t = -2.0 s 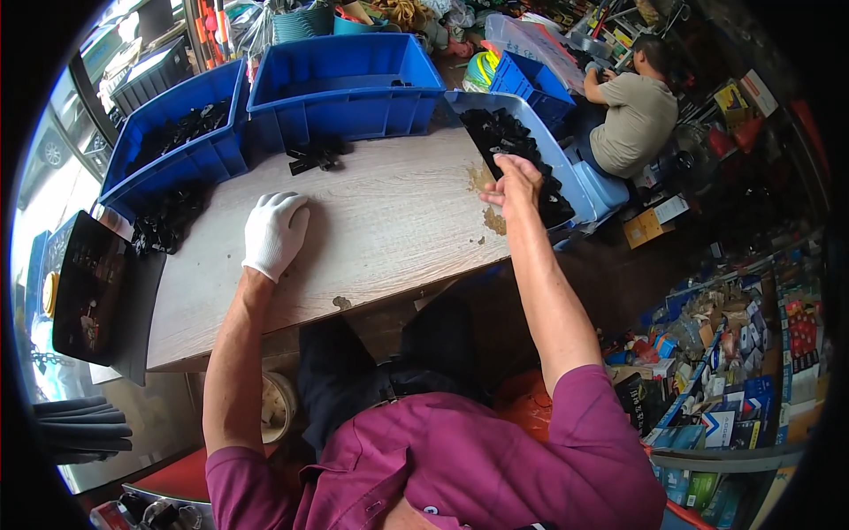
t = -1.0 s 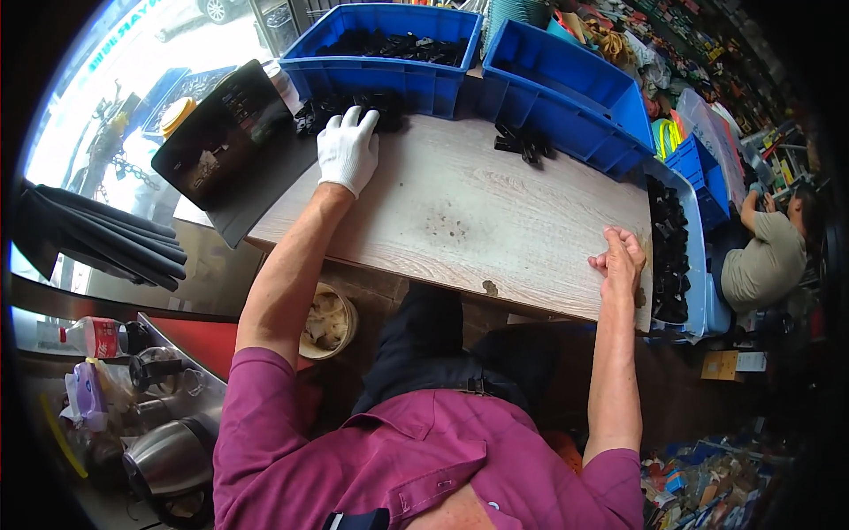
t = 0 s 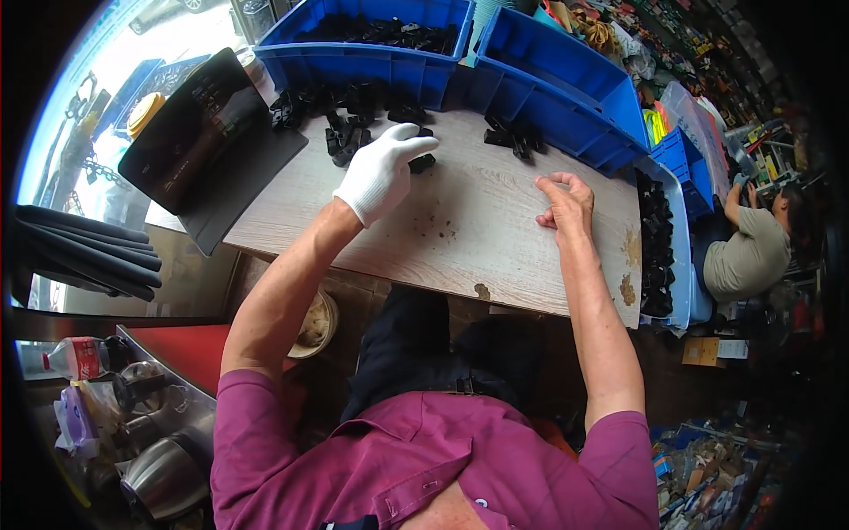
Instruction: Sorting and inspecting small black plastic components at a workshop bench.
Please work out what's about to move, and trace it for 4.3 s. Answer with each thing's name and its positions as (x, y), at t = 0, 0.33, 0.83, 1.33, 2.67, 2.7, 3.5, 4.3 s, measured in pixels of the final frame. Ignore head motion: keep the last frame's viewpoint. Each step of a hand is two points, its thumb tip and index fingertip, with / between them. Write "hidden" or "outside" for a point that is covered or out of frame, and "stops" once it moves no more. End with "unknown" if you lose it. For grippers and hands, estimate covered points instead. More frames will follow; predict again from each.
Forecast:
small black plastic insert: (422, 163) (437, 156) (444, 168) (452, 180) hidden hidden hidden hidden
black plastic housing: (523, 151) (522, 151) (523, 155) (505, 195) (520, 199) (524, 202) hidden hidden
small black plastic insert: (422, 132) (422, 132) (422, 132) (422, 132) (426, 132) (422, 134) (446, 142) (455, 147)
left hand: (403, 158)/(433, 143) (417, 176)/(441, 165) (430, 179)/(449, 171) (434, 178)/(440, 173) (423, 140)/(428, 121) (415, 135)/(416, 119) (431, 149)/(437, 137) (443, 152)/(451, 141)
right hand: (536, 177)/(549, 178) (514, 159)/(531, 159) (521, 162)/(532, 164) (503, 206)/(513, 200) (516, 211)/(523, 206) (524, 213)/(529, 209) (581, 184)/(586, 188) (542, 157)/(544, 158)

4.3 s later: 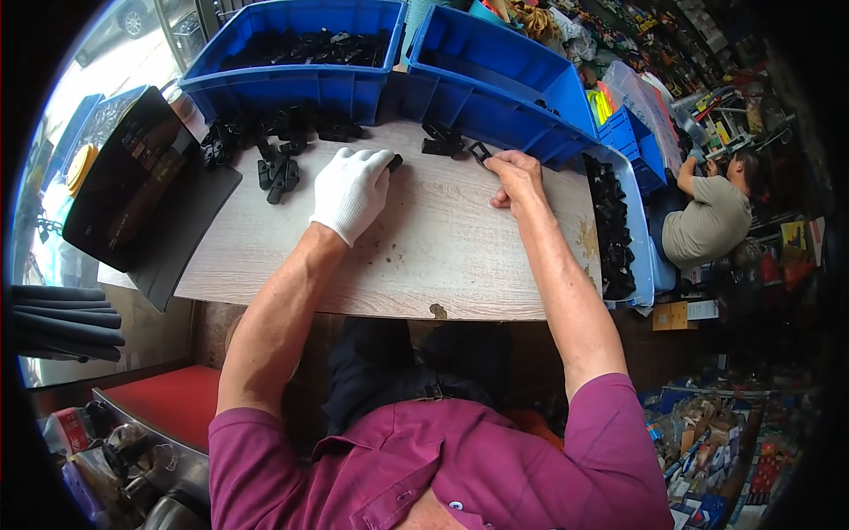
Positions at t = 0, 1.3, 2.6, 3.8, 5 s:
black plastic housing: (482, 154) (469, 214) (468, 217) hidden hidden
black plastic housing: (436, 147) (436, 147) (436, 147) (436, 147) (442, 185)
left hand: (382, 168)/(389, 155) (444, 212)/(461, 199) (398, 198)/(414, 178) (338, 143)/(341, 134) (363, 163)/(352, 165)
right hand: (486, 158)/(488, 158) (458, 218)/(454, 204) (463, 217)/(473, 209) (576, 215)/(578, 214) (442, 196)/(449, 179)

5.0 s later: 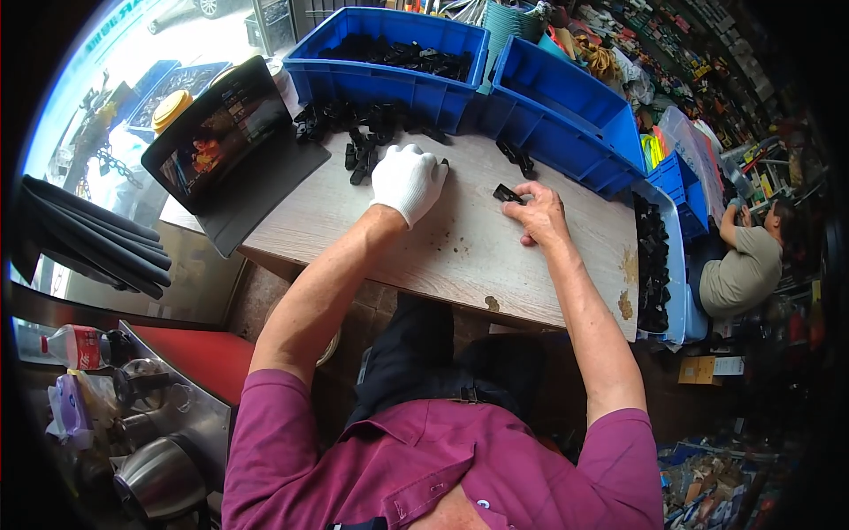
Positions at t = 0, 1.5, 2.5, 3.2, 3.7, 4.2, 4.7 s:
black plastic housing: (508, 195) (521, 216) hidden hidden hidden hidden hidden
small black plastic insert: (436, 135) (436, 135) (451, 156) (474, 168) (491, 183) (512, 206) hidden
black plastic housing: (525, 164) (525, 164) (525, 164) (525, 161) (527, 188) (528, 206) (524, 207)
left hand: (441, 165)/(430, 166) (495, 215)/(511, 204) (446, 151)/(453, 146) (460, 175)/(466, 168) (481, 187)/(491, 174) (502, 202)/(516, 198) (500, 211)/(515, 197)
right hand: (505, 207)/(512, 194) (510, 222)/(510, 210) (594, 220)/(596, 223) (523, 169)/(529, 173) (518, 199)/(528, 193) (510, 216)/(512, 205) (514, 219)/(514, 209)

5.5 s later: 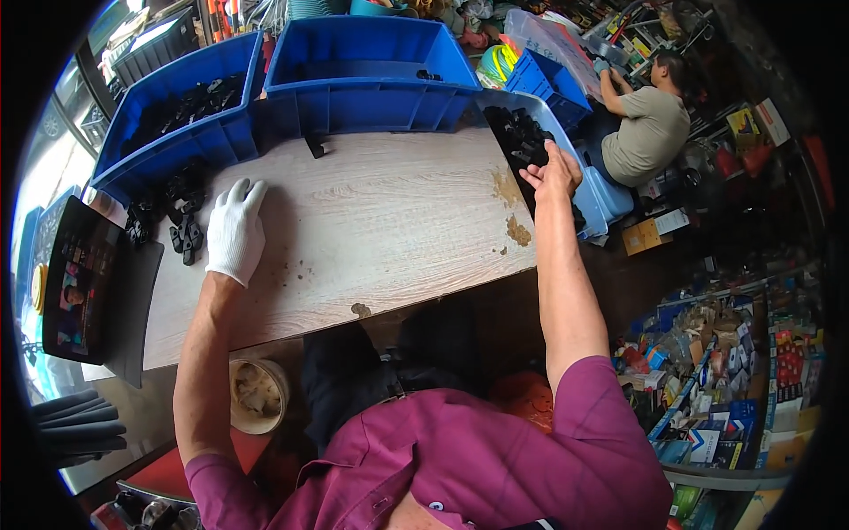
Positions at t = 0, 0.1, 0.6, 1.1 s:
left hand: (245, 208)/(259, 180) (245, 212)/(259, 187) (268, 212)/(278, 194) (276, 219)/(293, 196)
right hand: (537, 141)/(538, 147) (529, 142)/(530, 147) (389, 164)/(396, 161) (318, 155)/(336, 145)

